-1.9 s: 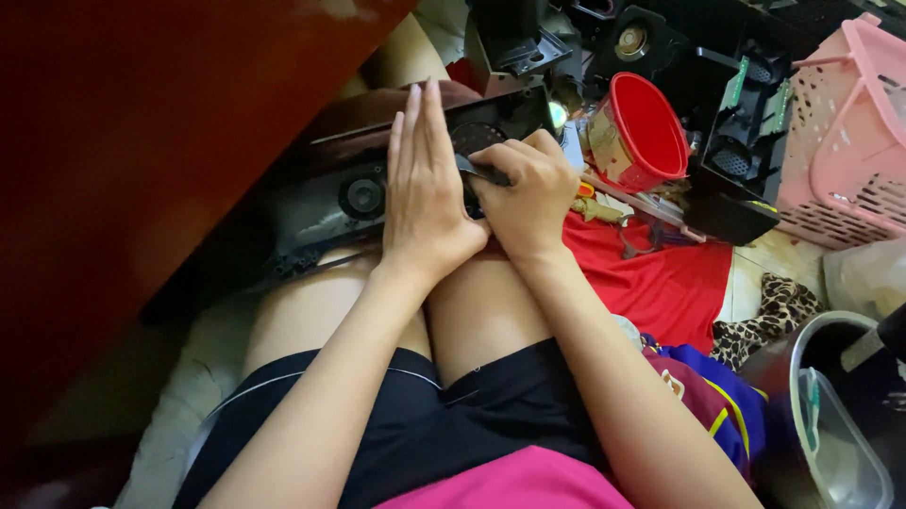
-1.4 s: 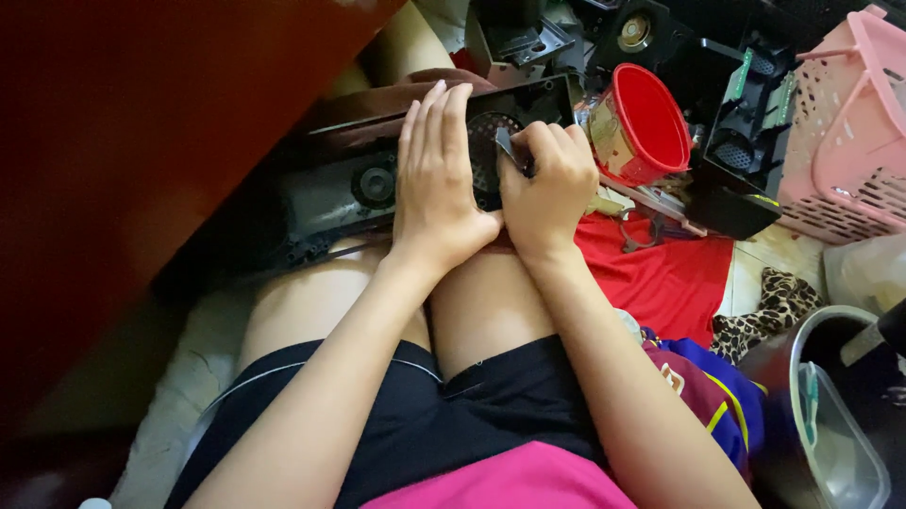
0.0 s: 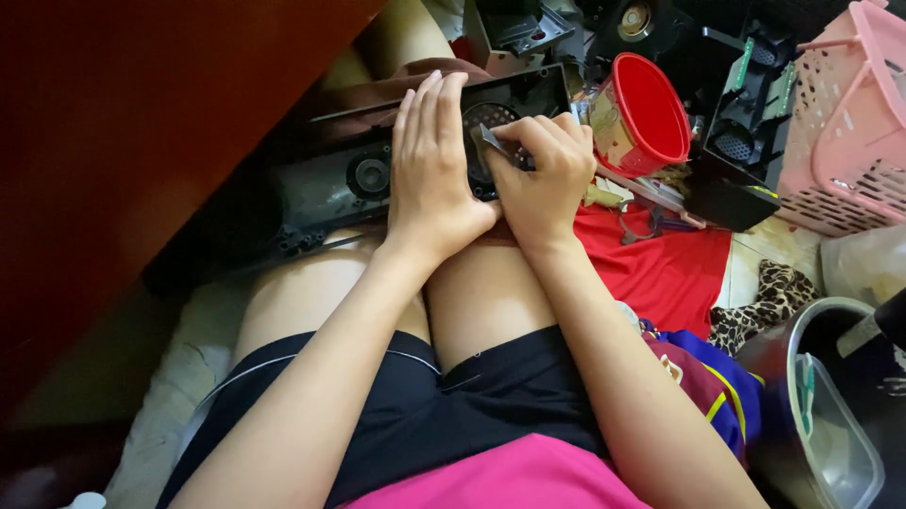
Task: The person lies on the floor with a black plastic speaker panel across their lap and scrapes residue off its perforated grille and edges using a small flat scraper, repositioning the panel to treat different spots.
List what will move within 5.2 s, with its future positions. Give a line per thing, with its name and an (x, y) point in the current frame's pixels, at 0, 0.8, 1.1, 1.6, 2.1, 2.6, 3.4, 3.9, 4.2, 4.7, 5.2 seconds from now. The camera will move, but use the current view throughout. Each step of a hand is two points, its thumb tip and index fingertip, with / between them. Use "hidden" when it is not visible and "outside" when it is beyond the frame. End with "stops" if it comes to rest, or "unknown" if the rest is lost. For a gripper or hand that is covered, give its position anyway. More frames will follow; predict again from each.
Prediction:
small flat scraper: (501, 147) (508, 144) (504, 152) (504, 152) (514, 141) (514, 142) (491, 156) (482, 164) (488, 157) stops
left hand: (486, 179)/(463, 76) (492, 183)/(464, 75) (484, 184)/(465, 77) (486, 185)/(464, 78) (494, 185)/(468, 79) (495, 184)/(467, 78) (478, 190)/(455, 87) (471, 194)/(457, 94) (468, 192)/(459, 95) (467, 190)/(459, 101) (467, 191)/(461, 104)
right hand: (490, 153)/(495, 138) (503, 149)/(513, 140) (499, 154)/(501, 144) (502, 160)/(503, 146) (501, 131)/(513, 139) (506, 141)/(513, 138) (487, 164)/(493, 150) (478, 175)/(481, 158) (487, 167)/(489, 156) (482, 173)/(486, 162) (488, 167)/(493, 161)

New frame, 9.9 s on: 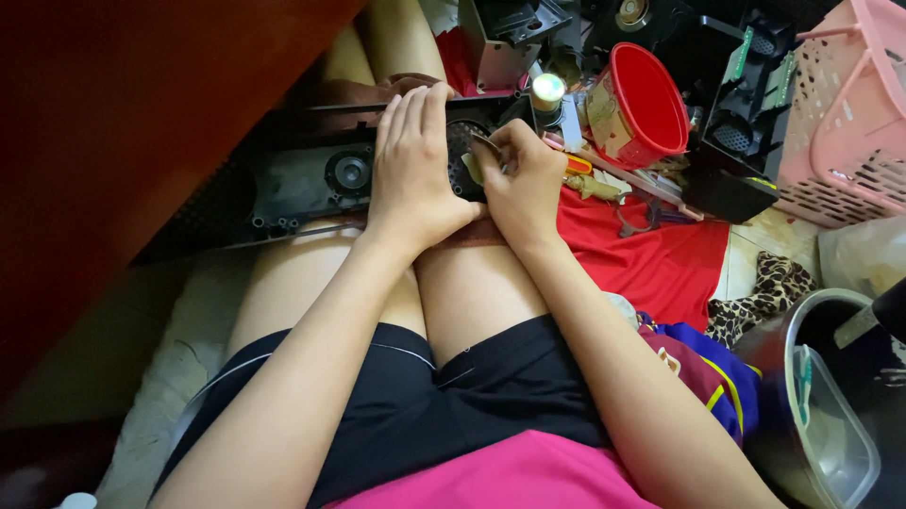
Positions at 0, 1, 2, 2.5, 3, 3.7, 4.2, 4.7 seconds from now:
right hand: (480, 149)/(489, 150) (485, 160)/(492, 162) (475, 171)/(477, 165) (471, 166)/(479, 164) (474, 166)/(480, 165) (483, 159)/(493, 162) (481, 150)/(490, 151) (493, 160)/(497, 130)

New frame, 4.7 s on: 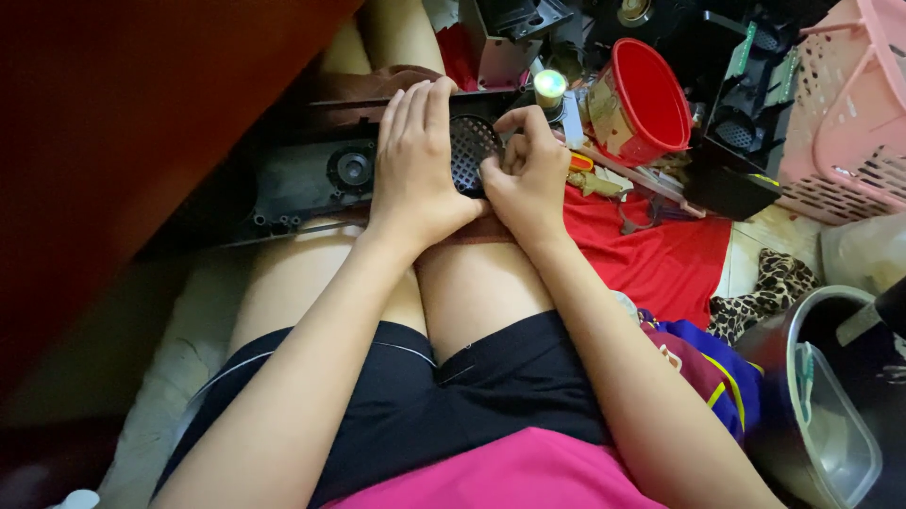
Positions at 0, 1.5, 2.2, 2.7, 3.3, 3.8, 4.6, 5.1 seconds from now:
small flat scraper: (507, 153) (485, 149) (495, 146) (504, 139) (502, 144) (503, 145) (497, 145) (494, 145)
right hand: (495, 159)/(499, 129) (474, 157)/(484, 133) (491, 157)/(491, 136) (495, 140)/(515, 116) (497, 153)/(506, 133) (501, 152)/(501, 129) (488, 147)/(500, 123) (488, 152)/(495, 130)

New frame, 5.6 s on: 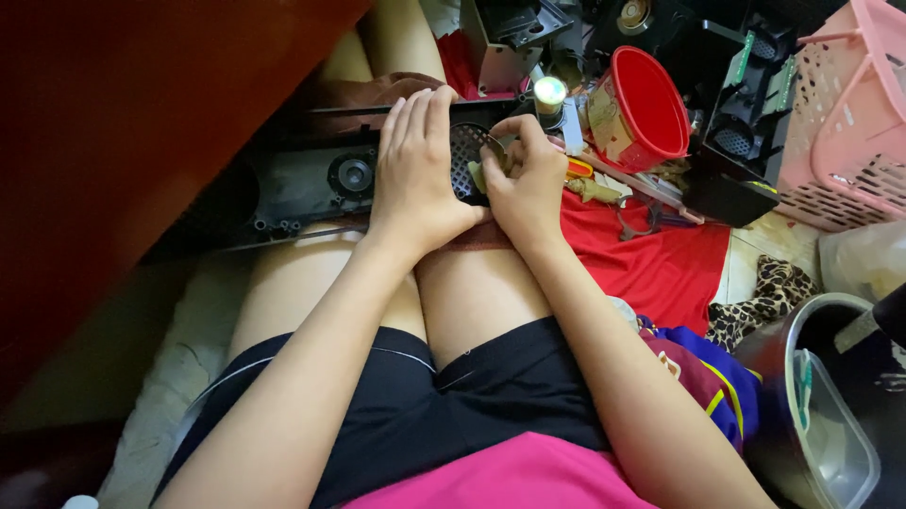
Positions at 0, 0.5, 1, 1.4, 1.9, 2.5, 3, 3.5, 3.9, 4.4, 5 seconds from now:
small flat scraper: (494, 150) (488, 156) (487, 156) (495, 153) (497, 150) (489, 156) (478, 161) (479, 160) (487, 152) (480, 162) (488, 154)
right hand: (489, 154)/(495, 135) (484, 165)/(484, 148) (486, 165)/(483, 151) (494, 160)/(496, 143) (497, 155)/(501, 140) (490, 163)/(485, 148) (479, 172)/(484, 164) (474, 163)/(482, 159) (478, 154)/(490, 152) (483, 175)/(485, 167) (488, 166)/(498, 163)

